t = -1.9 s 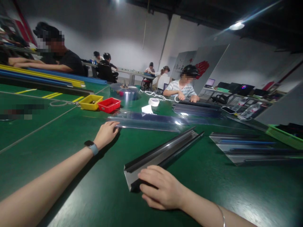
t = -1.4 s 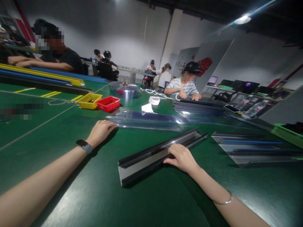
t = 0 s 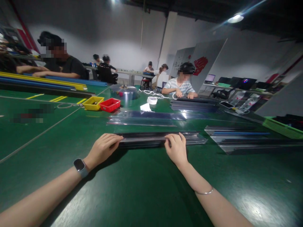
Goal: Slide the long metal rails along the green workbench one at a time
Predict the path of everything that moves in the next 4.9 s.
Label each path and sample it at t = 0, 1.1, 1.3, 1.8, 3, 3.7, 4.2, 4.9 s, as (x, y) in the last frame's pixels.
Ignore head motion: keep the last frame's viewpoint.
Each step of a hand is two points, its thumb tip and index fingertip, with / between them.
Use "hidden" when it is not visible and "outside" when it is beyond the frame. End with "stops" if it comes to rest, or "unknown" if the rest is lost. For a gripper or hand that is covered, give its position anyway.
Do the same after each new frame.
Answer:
clear plastic strip: (156, 137) (156, 134) (156, 135) (156, 136) (155, 141) (164, 141) (160, 136) (161, 137)
left hand: (118, 144)/(124, 139) (120, 144)/(124, 139) (119, 144)/(123, 140) (119, 145)/(122, 140) (120, 143)/(122, 143) (129, 140)/(128, 142) (115, 125)/(120, 133) (126, 136)/(126, 137)
right hand: (169, 141)/(165, 138) (177, 139)/(174, 137) (177, 139)/(173, 138) (177, 139)/(173, 139) (173, 137)/(172, 141) (144, 138)/(147, 142) (135, 136)/(138, 140) (136, 135)/(137, 137)

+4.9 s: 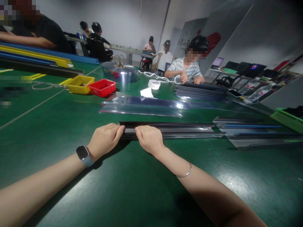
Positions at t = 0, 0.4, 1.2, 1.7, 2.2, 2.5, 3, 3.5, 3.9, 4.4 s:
right hand: (137, 130)/(138, 131) (139, 130)/(138, 133) (129, 132)/(131, 136) (131, 128)/(133, 132) (130, 129)/(133, 132) (131, 129)/(133, 133) (131, 129)/(133, 132) (131, 129)/(132, 132) (131, 129)/(131, 130) (129, 131)/(128, 126)

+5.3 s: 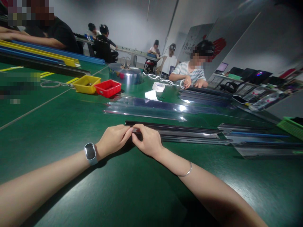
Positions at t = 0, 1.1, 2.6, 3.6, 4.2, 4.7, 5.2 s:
left hand: (131, 132)/(130, 134) (139, 139)/(137, 134) (137, 135)/(131, 135) stops
right hand: (134, 135)/(134, 128) (136, 138)/(133, 126) (134, 137)/(138, 135) stops

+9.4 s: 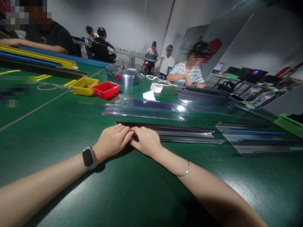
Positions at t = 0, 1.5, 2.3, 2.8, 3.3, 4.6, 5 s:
right hand: (131, 137)/(133, 130) (130, 140)/(133, 131) (131, 139)/(135, 134) (130, 139)/(135, 132) (131, 139)/(139, 133) (130, 140)/(137, 136) (132, 139)/(137, 135)

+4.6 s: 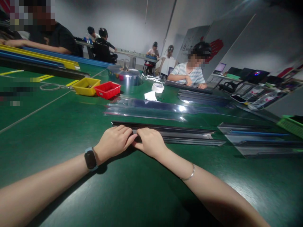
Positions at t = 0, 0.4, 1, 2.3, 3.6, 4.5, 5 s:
right hand: (133, 141)/(139, 136) (134, 140)/(140, 135) (134, 140)/(139, 135) (135, 138)/(140, 135) (136, 137)/(139, 133) (136, 135)/(138, 131) (136, 135)/(137, 130)

